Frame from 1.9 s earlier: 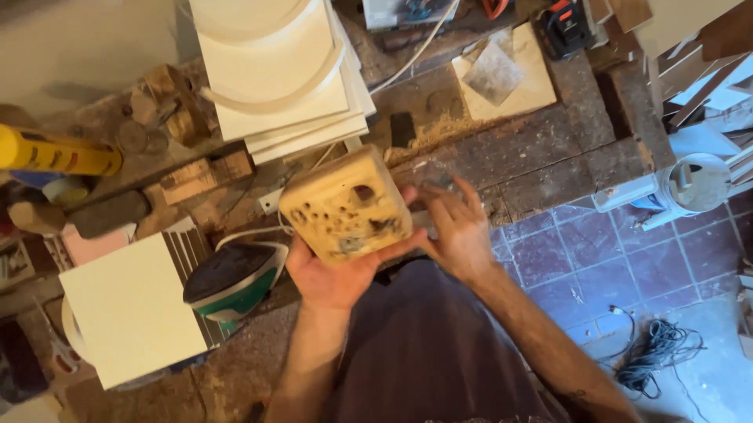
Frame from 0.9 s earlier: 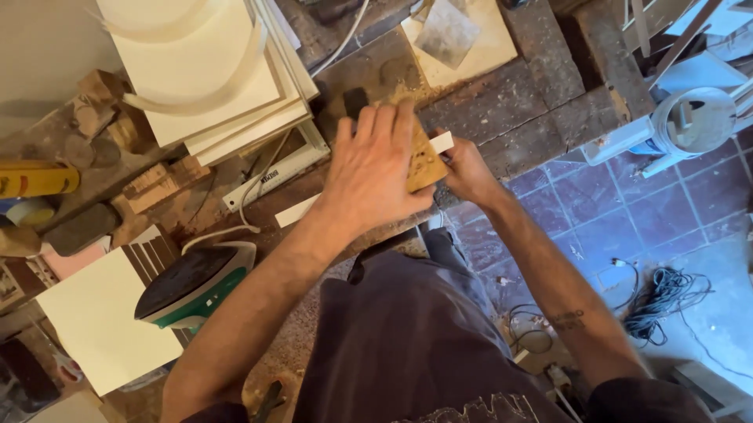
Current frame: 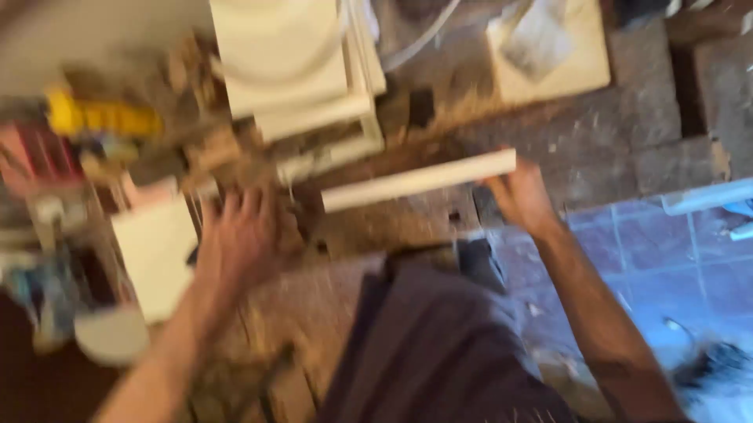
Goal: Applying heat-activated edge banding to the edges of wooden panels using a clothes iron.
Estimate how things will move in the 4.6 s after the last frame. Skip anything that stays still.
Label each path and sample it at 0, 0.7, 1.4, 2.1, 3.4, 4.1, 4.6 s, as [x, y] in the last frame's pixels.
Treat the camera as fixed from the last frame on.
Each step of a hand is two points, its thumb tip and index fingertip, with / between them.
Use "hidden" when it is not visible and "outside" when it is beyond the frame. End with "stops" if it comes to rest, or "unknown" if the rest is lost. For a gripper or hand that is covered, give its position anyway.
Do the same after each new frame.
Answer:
wooden block with drilled holes: [278, 230] [540, 176] [310, 202] [466, 203] [331, 212] [528, 203] [274, 202]
white square wooden panel: [420, 181] [413, 186] [420, 179] [404, 184] [426, 180] [433, 176] [424, 178]
left hand: [287, 251]/[268, 189] [523, 216]/[557, 109] [308, 236]/[290, 155] [452, 225]/[454, 145] [318, 225]/[305, 189] [494, 183]/[509, 153] [275, 235]/[247, 174]
right hand: [483, 174]/[488, 156] [472, 170]/[479, 158] [478, 173]/[488, 160] [480, 181]/[484, 175] [481, 177]/[484, 176] [490, 163]/[494, 149] [476, 182]/[480, 169]

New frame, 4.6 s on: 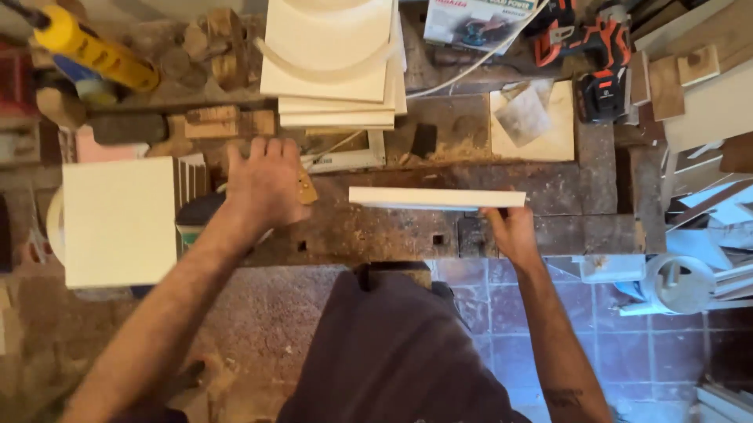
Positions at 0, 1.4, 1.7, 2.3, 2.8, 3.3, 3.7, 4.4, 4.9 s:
wooden block with drilled holes: [300, 188] [495, 182] stops
white square wooden panel: [437, 199] [421, 236] [395, 223] [389, 213] [367, 205] [348, 217] [341, 219] [344, 226] [342, 233]
left hand: [306, 216]/[293, 152] [343, 231]/[355, 207] [321, 237]/[324, 215] [308, 227]/[312, 209] [303, 243]/[300, 215] [258, 299]/[257, 284] [239, 159]/[253, 163] outside [30, 249]/[7, 247]
right hand: [481, 210]/[487, 200] [458, 196]/[461, 207] [439, 207]/[443, 219] [453, 184]/[452, 199] [443, 171]/[429, 177] [378, 211]/[384, 201] [370, 215]/[376, 205] [372, 229]/[381, 209] [369, 241]/[371, 218]

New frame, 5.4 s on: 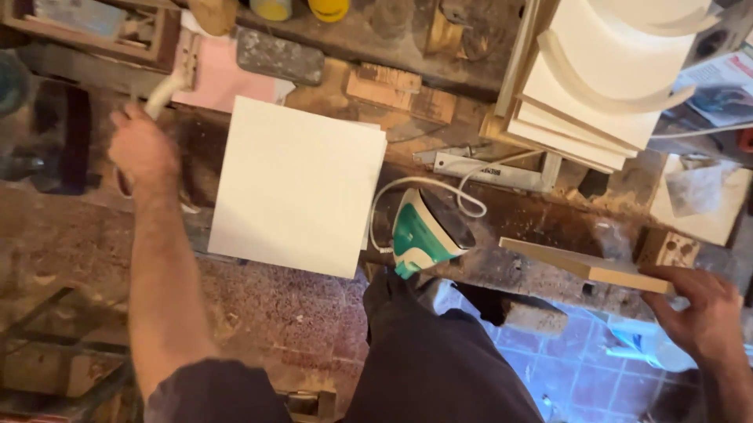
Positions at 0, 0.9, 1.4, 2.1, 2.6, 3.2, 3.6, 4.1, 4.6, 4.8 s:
white square wooden panel: [588, 266] [632, 271] [634, 274] [614, 267] [634, 277] [679, 298] [683, 302] [673, 292] [693, 290] [700, 291]
bunch of curved edge banding strips: [159, 106] [274, 162] [274, 169] [274, 181] [280, 175] stops
single white edge banding strip: hidden hidden hidden hidden hidden [697, 293] [655, 256] [639, 256] [635, 244] [641, 243]
left hand: [158, 136]/[133, 115] [264, 160]/[260, 165] [246, 154]/[235, 154] [254, 176]/[256, 196] [272, 185]/[280, 190] [686, 300]/[655, 283] [635, 280]/[623, 270] [624, 268]/[616, 264] [613, 263]/[611, 260] [631, 262]/[614, 261]
right hand: [643, 290]/[645, 267] [655, 289]/[668, 268] [658, 290]/[674, 266] [650, 279]/[664, 260] [664, 290]/[680, 269] [694, 310]/[713, 288] [710, 311]/[725, 295] [687, 313]/[712, 297] outside outside

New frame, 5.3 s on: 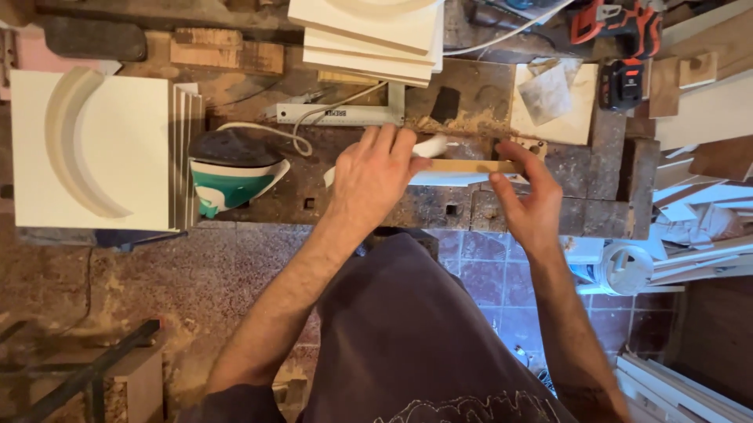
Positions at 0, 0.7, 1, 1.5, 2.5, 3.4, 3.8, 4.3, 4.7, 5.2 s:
white square wooden panel: [441, 173] [462, 170] [453, 171] [441, 173] [412, 179] [403, 179] [419, 178] [417, 180] [419, 188] [431, 187]
teal and white clothes iron: [235, 172] [235, 172] [235, 172] [235, 172] [235, 172] [235, 172] [235, 172] [250, 176] [295, 191] [324, 179]
single white edge banding strip: [406, 150] [449, 163] [442, 164] [439, 167] [427, 173] [431, 173] [437, 170] [440, 175] [455, 180] [458, 182]
left hand: [431, 158]/[403, 149] [458, 170]/[453, 156] [421, 174]/[422, 151] [387, 175]/[387, 153] [384, 179]/[386, 164] [363, 178]/[355, 154] [223, 218]/[174, 210] [243, 199]/[220, 182] [305, 205]/[287, 173] [358, 198]/[321, 173]
right hand: [492, 175]/[504, 144] [501, 173]/[507, 152] [502, 172]/[507, 153] [499, 177]/[508, 153] [421, 191]/[418, 174] [403, 176]/[399, 172] [406, 174]/[403, 172] [410, 176]/[406, 176] [416, 182]/[415, 183] [436, 189]/[439, 189]

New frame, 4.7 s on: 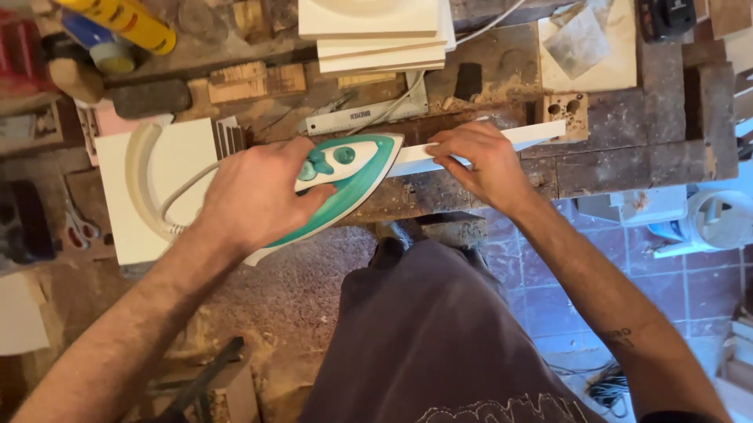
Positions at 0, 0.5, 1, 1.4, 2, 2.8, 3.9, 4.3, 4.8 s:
white square wooden panel: [435, 159] [449, 155] [469, 153] [485, 145] [542, 136] hidden hidden hidden hidden
teal and white clothes iron: [320, 186] [356, 166] [387, 159] [414, 150] [478, 137] [546, 125] [553, 114] [537, 117] [536, 118]
single white edge banding strip: [471, 142] [476, 145] [484, 144] [493, 138] [549, 130] hidden hidden hidden hidden
left hand: [326, 192]/[306, 167] [374, 177]/[335, 160] [404, 169]/[372, 145] [429, 163]/[398, 140] [505, 148]/[474, 126] [573, 131]/[544, 104] [580, 126]/[546, 104] [571, 127]/[536, 89] [566, 128]/[535, 86]
right hand: [432, 154]/[430, 154] [454, 156]/[457, 155] [480, 153]/[487, 148] [530, 143]/[536, 134] [547, 141]/[564, 106] [537, 136]/[540, 131] [541, 128]/[544, 125] [536, 136]/[537, 118] [533, 137]/[535, 120]

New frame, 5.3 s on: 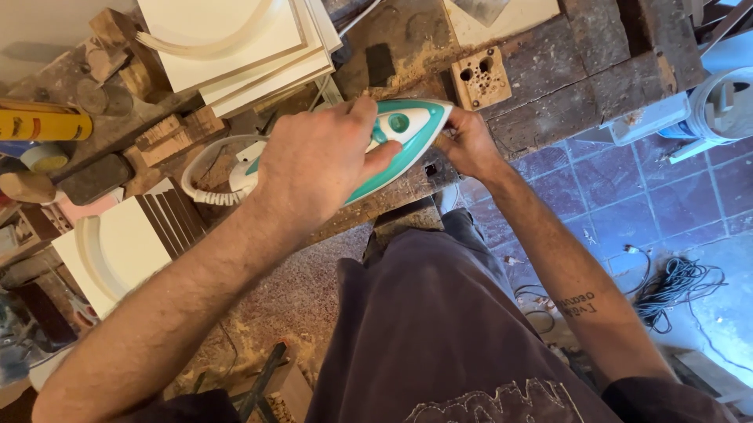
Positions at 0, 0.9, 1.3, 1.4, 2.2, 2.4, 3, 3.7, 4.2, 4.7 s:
wooden block with drilled holes: [481, 79] [481, 79] [481, 79] [481, 79] [481, 79] [481, 79] [481, 79] [481, 79] [489, 58] [237, 169]
white square wooden panel: hidden [372, 154] [372, 155] [372, 155] [374, 150] [361, 157] [482, 128] [597, 260] [699, 107] [414, 91]
teal and white clothes iron: [369, 143] [262, 194] [262, 194] [262, 196] [238, 213] [183, 222] [200, 240] [232, 224] [232, 224] hidden
single white edge banding strip: hidden [374, 147] [374, 148] [374, 148] [372, 142] [357, 146] [453, 65] [561, 212] [696, 59] [413, 70]
left hand: [399, 148]/[359, 112] [288, 196]/[245, 174] [288, 192]/[246, 178] [289, 194]/[246, 183] [245, 203]/[228, 191] [178, 230]/[159, 211] [176, 262]/[176, 244] unknown
right hand: [416, 137]/[413, 111] [415, 138]/[418, 127] [416, 138]/[419, 125] [416, 138]/[419, 127] [418, 138]/[421, 122] [414, 147]/[413, 127] [550, 42]/[551, 56] [658, 157]/[654, 197] outside [494, 39]/[489, 31]

